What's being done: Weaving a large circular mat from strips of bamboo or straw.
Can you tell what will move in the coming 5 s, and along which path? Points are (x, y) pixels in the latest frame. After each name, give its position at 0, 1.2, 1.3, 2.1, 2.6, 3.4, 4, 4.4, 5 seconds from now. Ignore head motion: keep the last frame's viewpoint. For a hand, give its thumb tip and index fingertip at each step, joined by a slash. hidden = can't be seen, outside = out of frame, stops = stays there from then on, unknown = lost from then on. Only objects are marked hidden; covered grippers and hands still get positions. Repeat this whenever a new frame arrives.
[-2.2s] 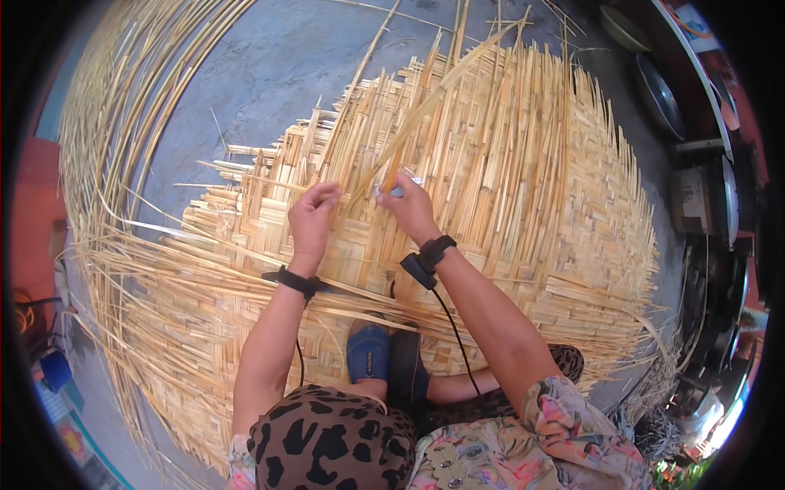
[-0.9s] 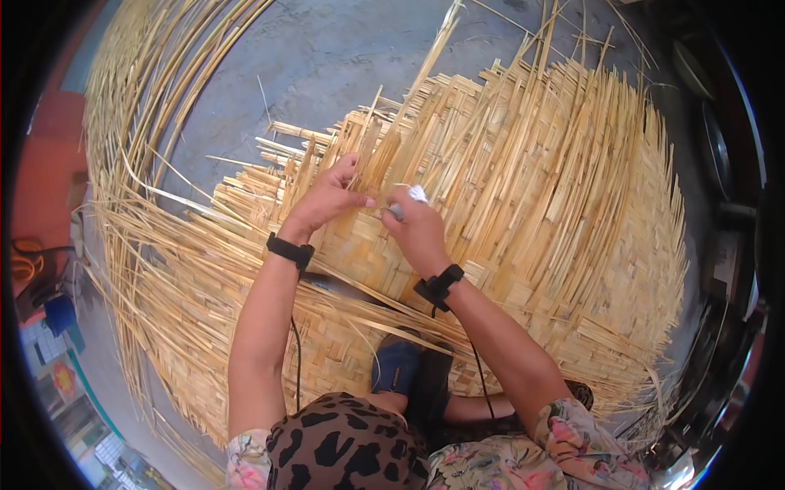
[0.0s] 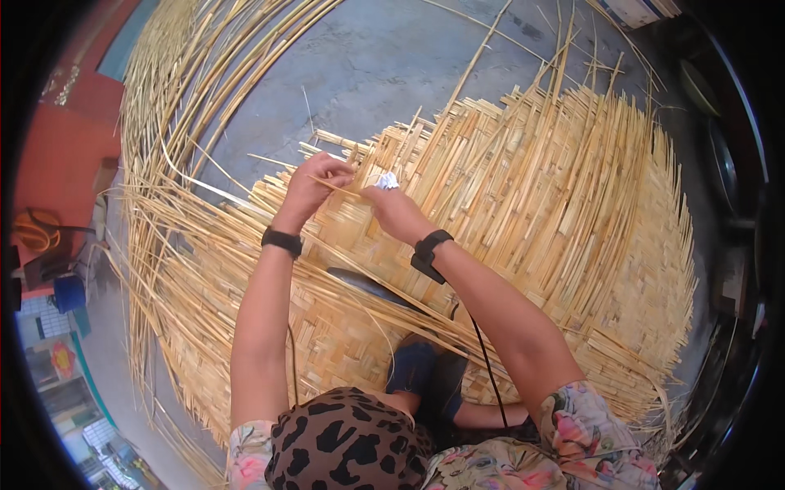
short thin bamboo strip: (340, 189) (354, 185) (352, 183) (369, 215) hidden hidden hidden hidden hidden
long tan bamboo strip: hidden hidden hidden hidden (491, 342) (608, 397) (547, 324) (527, 317) (444, 247)
left hand: (342, 177)/(346, 171) (350, 184)/(355, 173) (349, 185)/(354, 173) (291, 189)/(274, 176) (428, 267)/(433, 237) (547, 315)/(574, 338) (516, 299)/(520, 291) (510, 295)/(509, 286) (510, 299)/(508, 282)
right hand: (375, 205)/(365, 198) (368, 196)/(371, 192) (366, 195)/(369, 191) (454, 266)/(449, 253) (518, 355)/(520, 354) (551, 435)/(536, 431) (560, 349)/(571, 336) (544, 344)/(545, 337) (541, 350)/(547, 350)

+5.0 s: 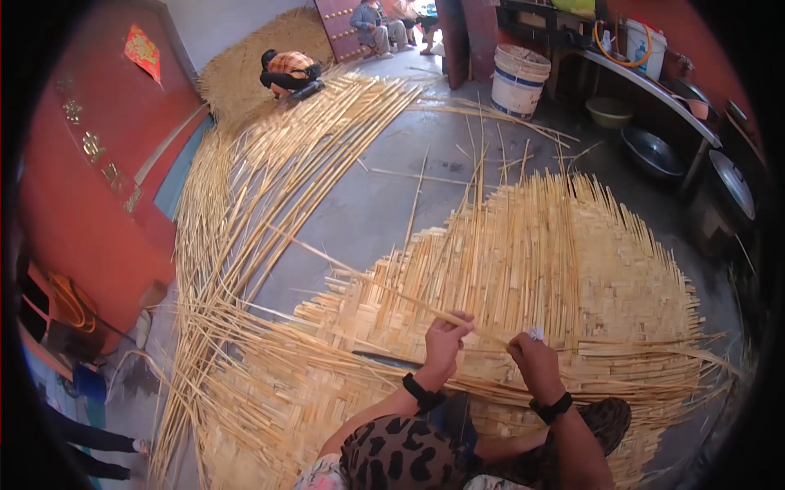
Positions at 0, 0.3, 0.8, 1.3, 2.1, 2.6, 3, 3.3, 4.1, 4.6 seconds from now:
long tan bamboo strip: (411, 300) (397, 285) (404, 298) (414, 308) (379, 312) hidden hidden hidden hidden hidden
long narrow bamboo strip: hidden hidden hidden hidden hidden (568, 370) (595, 344) (579, 340) (636, 268) (626, 322)
left hand: (469, 324)/(463, 314) (434, 305)/(426, 296) (437, 315)/(437, 308) (430, 315)/(430, 310) (394, 313)/(399, 307) (350, 380)/(355, 360) (447, 296)/(447, 297) (485, 292)/(481, 294) (507, 300)/(506, 300) (498, 251)/(519, 268)
right hand: (510, 349)/(516, 349) (509, 375)/(517, 369) (496, 364)/(491, 373) (493, 374)/(498, 378) (512, 402)/(515, 403) (617, 387)/(616, 382) (623, 399)/(620, 394) (623, 398)/(620, 392) (637, 355)/(635, 345) (623, 365)/(623, 355)

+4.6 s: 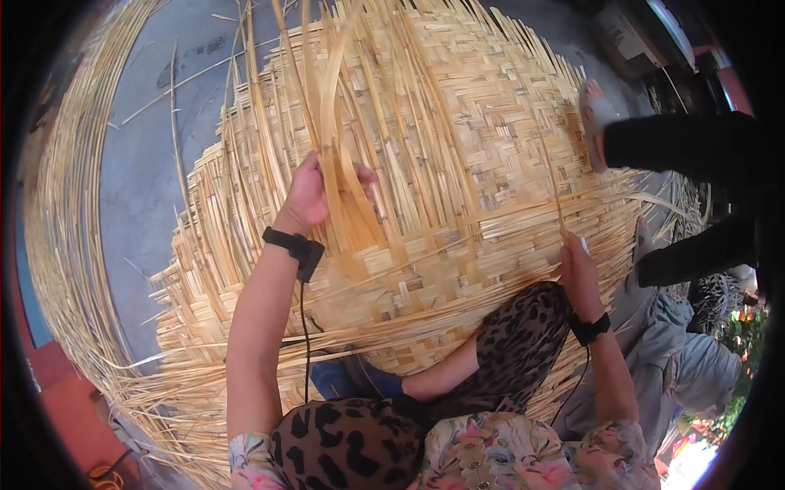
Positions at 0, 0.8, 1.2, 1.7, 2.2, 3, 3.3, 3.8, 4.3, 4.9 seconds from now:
long narrow bamboo strip: (556, 190) (472, 211) (424, 223) (331, 253) (400, 235) hidden hidden hidden hidden hidden
flat golden bamboo strip: hidden hidden hidden hidden hidden (231, 275) (203, 271) (198, 257) (212, 260) hidden
left hand: (318, 142)/(364, 151) (403, 192)/(423, 169) (278, 249)/(270, 254) (283, 235)/(286, 239) (284, 203)/(308, 210) (251, 265)/(248, 259) (212, 277)/(210, 274) (245, 248)/(241, 244) (240, 234)/(229, 223) (276, 254)/(267, 239)
right hand: (564, 253)/(560, 237) (430, 185)/(421, 181) (425, 221)/(433, 219) (333, 258)/(333, 250) (345, 252)/(347, 243) (460, 210)/(464, 207) (416, 213)/(422, 209) (283, 223)/(276, 212) (239, 234)/(247, 221) (285, 286)/(284, 282)

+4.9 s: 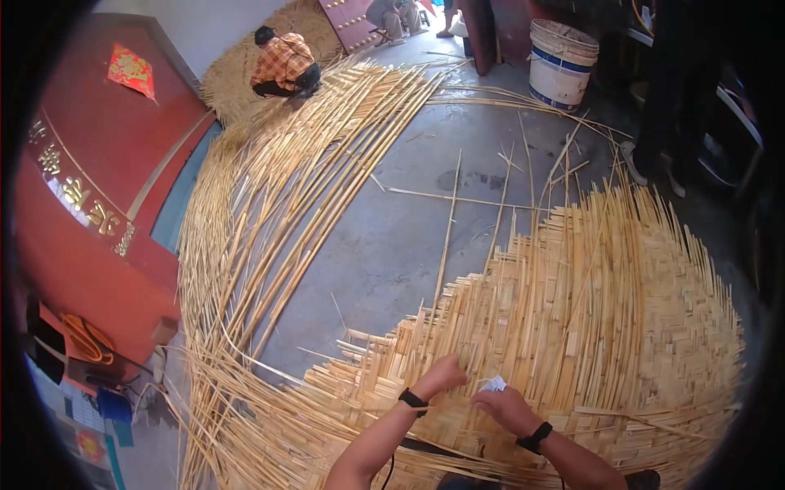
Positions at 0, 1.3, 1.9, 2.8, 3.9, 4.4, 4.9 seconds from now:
flat golden bamboo strip: hidden (418, 326) (417, 328) (404, 346) (384, 365) (400, 444) (399, 336)
left hand: (469, 377)/(464, 361) (441, 354)/(456, 364) (435, 348)/(454, 361) (449, 364)/(449, 352) (378, 366)/(380, 358) (431, 358)/(433, 356) (416, 366)/(417, 355)
right hand: (476, 406)/(475, 403) (499, 353)/(504, 351) (478, 377)/(489, 366) (477, 370)/(478, 360) (467, 375)/(475, 353) (437, 403)/(438, 400) (439, 381)/(437, 374)

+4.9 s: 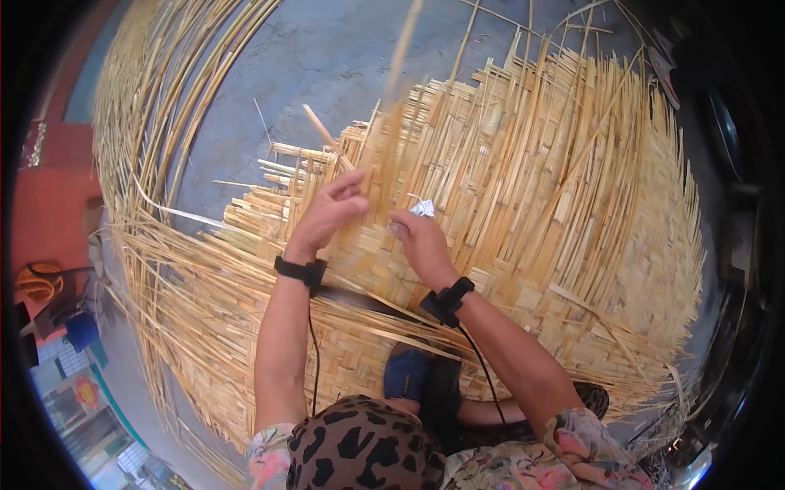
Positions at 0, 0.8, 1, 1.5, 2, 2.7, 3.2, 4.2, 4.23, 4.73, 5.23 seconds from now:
flat golden bamboo strip: (343, 159) (318, 264) (332, 280) (345, 199) (328, 221) hidden hidden hidden hidden hidden hidden
left hand: (365, 202)/(367, 186) (318, 176)/(315, 176) (327, 186)/(325, 184) (343, 191)/(347, 175) (305, 197)/(305, 188) (337, 445)/(349, 407) outside/(435, 461) unknown
right hand: (394, 225)/(392, 214) (352, 234)/(346, 231) (352, 235)/(351, 232) (354, 206)/(361, 202) (392, 209)/(388, 195) (553, 414)/(563, 395) (583, 405)/(605, 380) (597, 401)/(613, 386) (599, 402)/(616, 389) (601, 432)/(619, 419) (634, 406)/(642, 390)

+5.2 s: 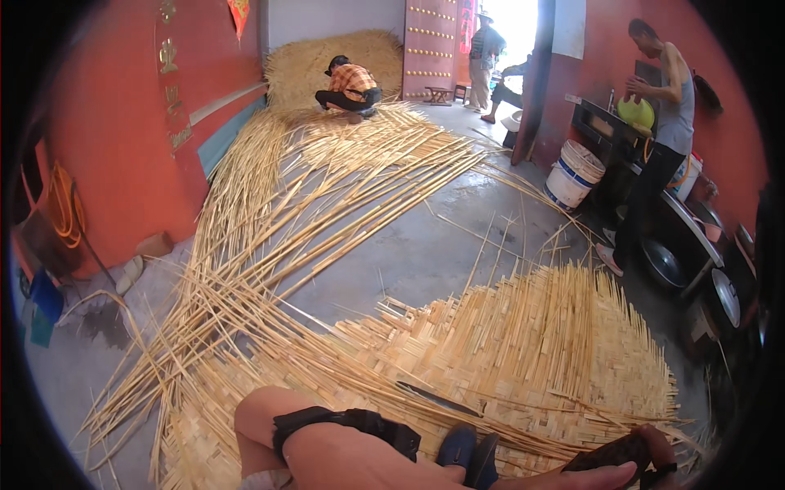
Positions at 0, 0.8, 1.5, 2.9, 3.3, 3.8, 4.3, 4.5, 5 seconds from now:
long pale tapered bamboo strip: hidden hidden hidden (510, 352) (535, 317) (521, 325) (552, 328) (559, 344) (638, 376)
right hand: (646, 441)/(645, 428) (637, 432)/(634, 427) (632, 439)/(628, 439) (563, 393)/(560, 393) (555, 375)/(561, 367) (550, 384)/(553, 376) (558, 383)/(557, 373) (571, 395)/(569, 384) (622, 400)/(624, 383)

